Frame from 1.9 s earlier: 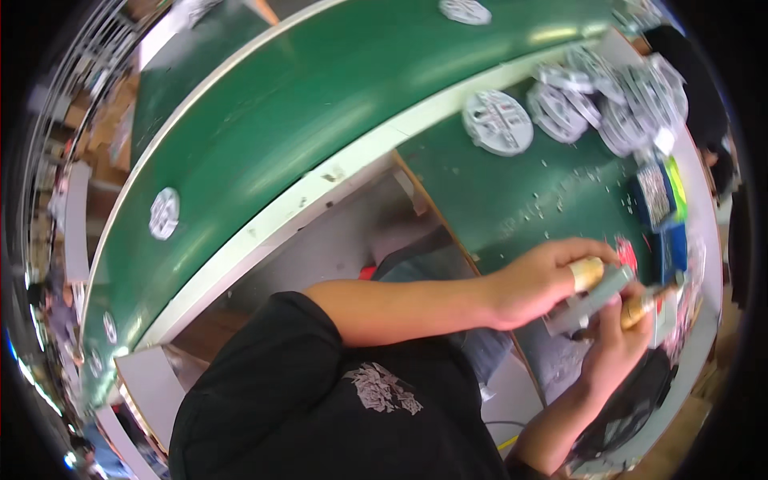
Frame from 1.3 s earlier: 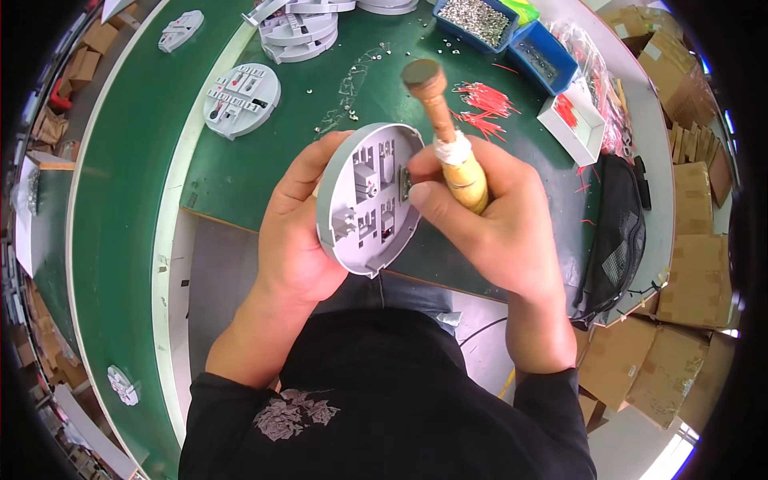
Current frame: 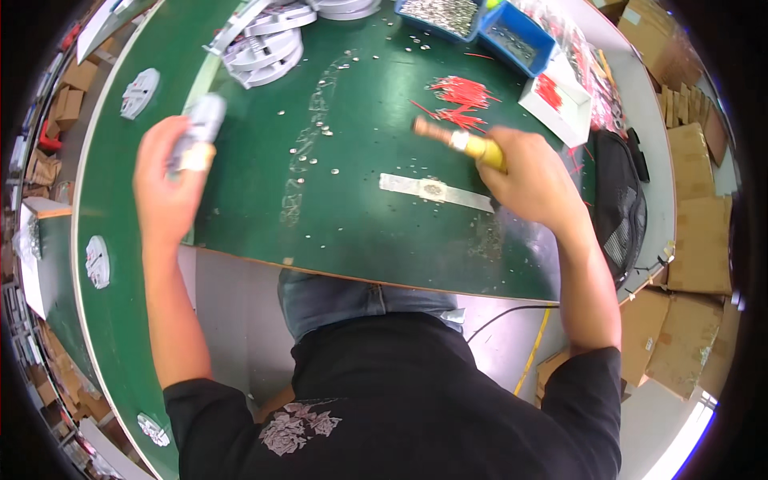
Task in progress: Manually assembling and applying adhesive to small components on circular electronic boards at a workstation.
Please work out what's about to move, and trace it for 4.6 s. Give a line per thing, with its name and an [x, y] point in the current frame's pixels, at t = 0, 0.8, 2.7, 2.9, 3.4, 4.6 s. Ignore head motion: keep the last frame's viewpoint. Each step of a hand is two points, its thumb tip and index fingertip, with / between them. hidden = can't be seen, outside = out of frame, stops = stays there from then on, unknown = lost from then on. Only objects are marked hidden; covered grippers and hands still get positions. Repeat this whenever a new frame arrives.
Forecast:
yellow tape-wrapped hand tool: [478, 148] [525, 178] [539, 187] [521, 208] [486, 174] outside
round gray plastic housing: [199, 134] [424, 190] [443, 125] [437, 133] [426, 110] [428, 120]
short red wire: hidden [448, 156] [473, 140] [462, 141] [452, 103] hidden
left hand: [190, 156]/[178, 125] [406, 189]/[399, 121] [446, 143]/[446, 92] [442, 139]/[433, 87] [427, 98]/[410, 59] [449, 162]/[458, 158]
right hand: [485, 161]/[494, 150] [470, 171]/[483, 159] [473, 150]/[502, 141] [466, 150]/[495, 141] [460, 120]/[481, 115] outside

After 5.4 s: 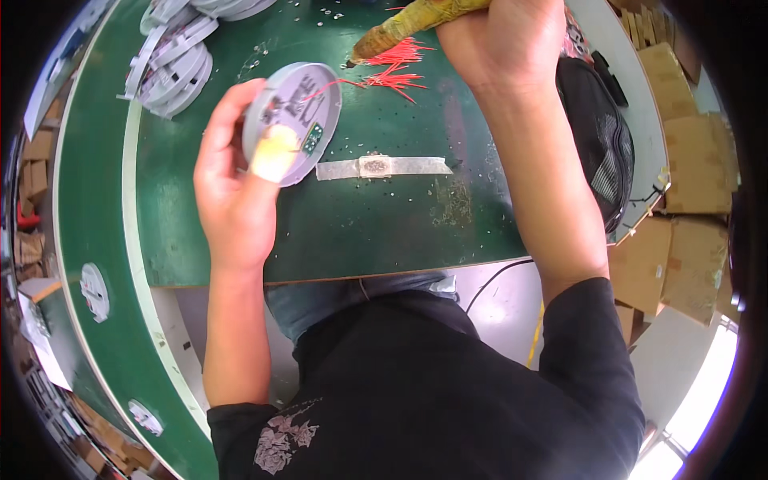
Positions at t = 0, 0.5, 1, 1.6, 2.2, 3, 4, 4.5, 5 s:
yellow tape-wrapped hand tool: [450, 6] [547, 30] [528, 107] [516, 95] [473, 70] [594, 83] [364, 116] [351, 104] [355, 155]
round gray plastic housing: [292, 124] [353, 145] [341, 149] [331, 149] [346, 161] [327, 167] [276, 182] [271, 173] [279, 169]
short red wire: [330, 86] hidden hidden hidden hidden hidden [285, 150] [279, 146] [273, 142]
left hand: [287, 136]/[267, 89] [379, 189]/[390, 160] [368, 177]/[355, 149] [370, 184]/[332, 114] [387, 208]/[368, 122] [379, 217]/[302, 104] [248, 222]/[234, 114] [268, 229]/[242, 111] [228, 238]/[229, 102]

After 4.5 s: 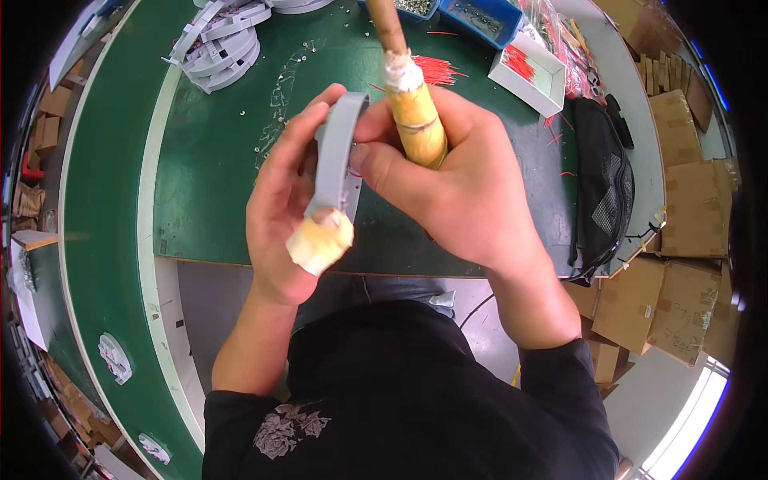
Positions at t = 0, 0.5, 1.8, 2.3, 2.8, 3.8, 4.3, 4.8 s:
yellow tape-wrapped hand tool: [415, 120] [415, 161] [484, 91] [360, 75] [422, 65] [417, 132] [409, 144] [440, 119]
round gray plastic housing: [338, 162] [339, 161] [107, 244] [107, 330] stops
round gray plastic housing: [114, 358] [114, 358] [114, 358] [132, 399] [66, 339] [354, 166] [352, 164] [364, 159]
left hand: [337, 206]/[313, 105] [310, 202]/[307, 93] [87, 249]/[80, 231] [131, 389]/[121, 392] [81, 374]/[61, 318] [337, 173]/[345, 105] [343, 172]/[348, 129] [372, 161]/[363, 102]
right hand: [364, 153]/[365, 136] [356, 162]/[369, 132] [443, 108]/[444, 88] [387, 92]/[397, 84] [407, 96]/[416, 86] [408, 153]/[406, 129] [410, 163]/[404, 127] [422, 160]/[414, 118]

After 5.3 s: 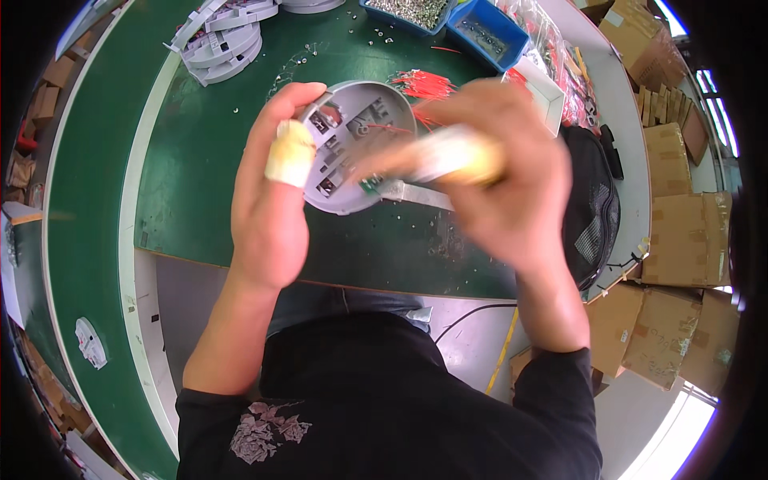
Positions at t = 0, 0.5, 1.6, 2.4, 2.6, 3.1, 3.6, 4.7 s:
yellow tape-wrapped hand tool: [462, 158] outside [529, 148] [514, 147] [470, 132] [597, 212] [419, 217] [442, 152]
round gray plastic housing: [354, 146] [366, 169] [368, 182] [371, 188] [371, 190] [374, 196] [409, 202] [350, 206]
left hand: [338, 149]/[325, 102] [384, 233]/[396, 221] [346, 167]/[341, 124] [391, 232]/[389, 150] [395, 230]/[390, 150] [407, 242]/[369, 141] [348, 180]/[323, 78] [330, 238]/[330, 117]
right hand: [453, 147]/[446, 112] outside [598, 111]/[595, 89] [512, 117]/[462, 90] [387, 137]/[389, 132] [578, 118]/[550, 88] [400, 110]/[398, 114] [368, 182]/[374, 165]

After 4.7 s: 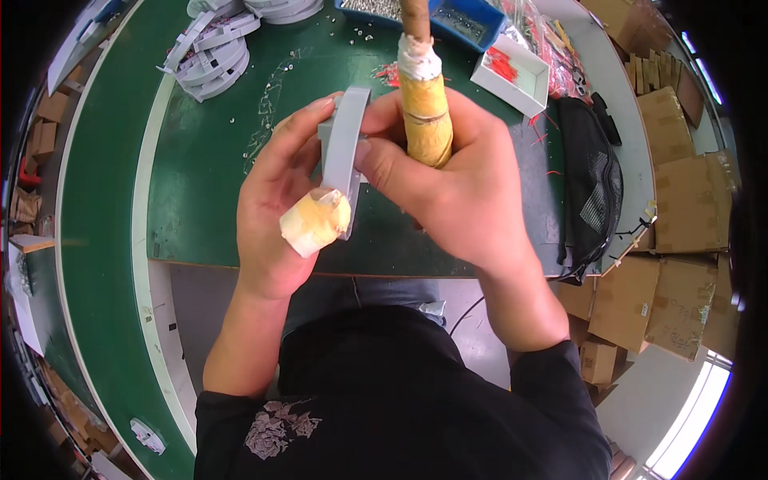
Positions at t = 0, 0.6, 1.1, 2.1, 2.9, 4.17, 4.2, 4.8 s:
yellow tape-wrapped hand tool: [426, 118] [421, 180] [381, 152] [436, 99] [432, 103] [426, 114] [426, 114] [426, 86]
round gray plastic housing: [343, 160] [337, 158] [316, 197] [87, 233] [79, 257] stops
round gray plastic housing: [185, 43] [185, 43] [185, 43] [185, 43] [170, 32] [349, 150] [349, 150] [369, 132]
left hand: [329, 194]/[326, 100] [318, 186]/[313, 102] [288, 186]/[308, 128] [79, 222]/[77, 210] [161, 51]/[161, 28] [341, 153]/[339, 92] [341, 153]/[338, 92] [363, 139]/[372, 89]
right hand: [363, 150]/[367, 136] [352, 169]/[362, 146] [333, 189]/[340, 162] [434, 110]/[443, 98] [434, 114]/[442, 105] [400, 142]/[398, 136] [399, 142]/[398, 135] [410, 123]/[410, 113]

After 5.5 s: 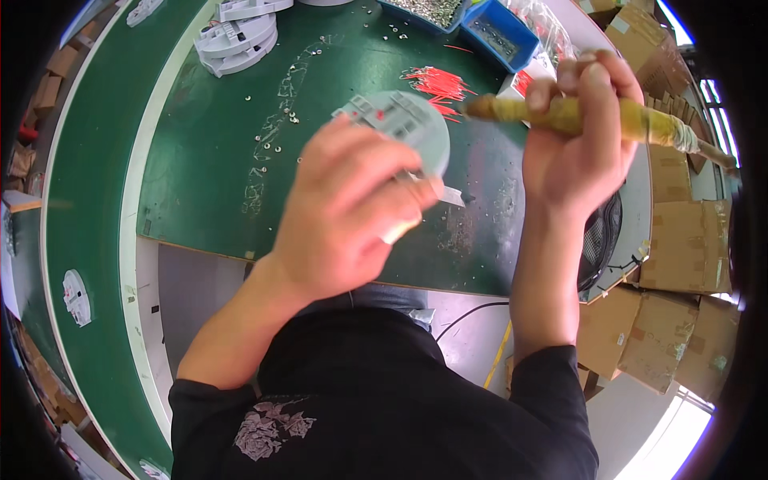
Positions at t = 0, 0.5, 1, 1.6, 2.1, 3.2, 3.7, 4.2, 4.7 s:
yellow tape-wrapped hand tool: [582, 118] [387, 43] [439, 77] [467, 86] [471, 87] [525, 143] [501, 146] [456, 137] [440, 155]
round gray plastic housing: [394, 144] [372, 176] [366, 180] [366, 180] [366, 180] [381, 181] [373, 186] [357, 191] [342, 182]
left hand: [401, 201]/[405, 169] [380, 241]/[392, 228] [300, 157]/[290, 117] [306, 142]/[305, 109] [310, 142]/[310, 107] [391, 233]/[400, 146] [405, 233]/[395, 146] [313, 248]/[322, 100] [334, 231]/[293, 103]
right hand: [566, 68]/[569, 54] [363, 6]/outside [461, 22]/[478, 10] [489, 38]/[506, 17] [498, 39]/[513, 16] [579, 117]/[518, 72] [440, 100]/[432, 92] [387, 143]/[393, 144] [362, 156]/[369, 138]

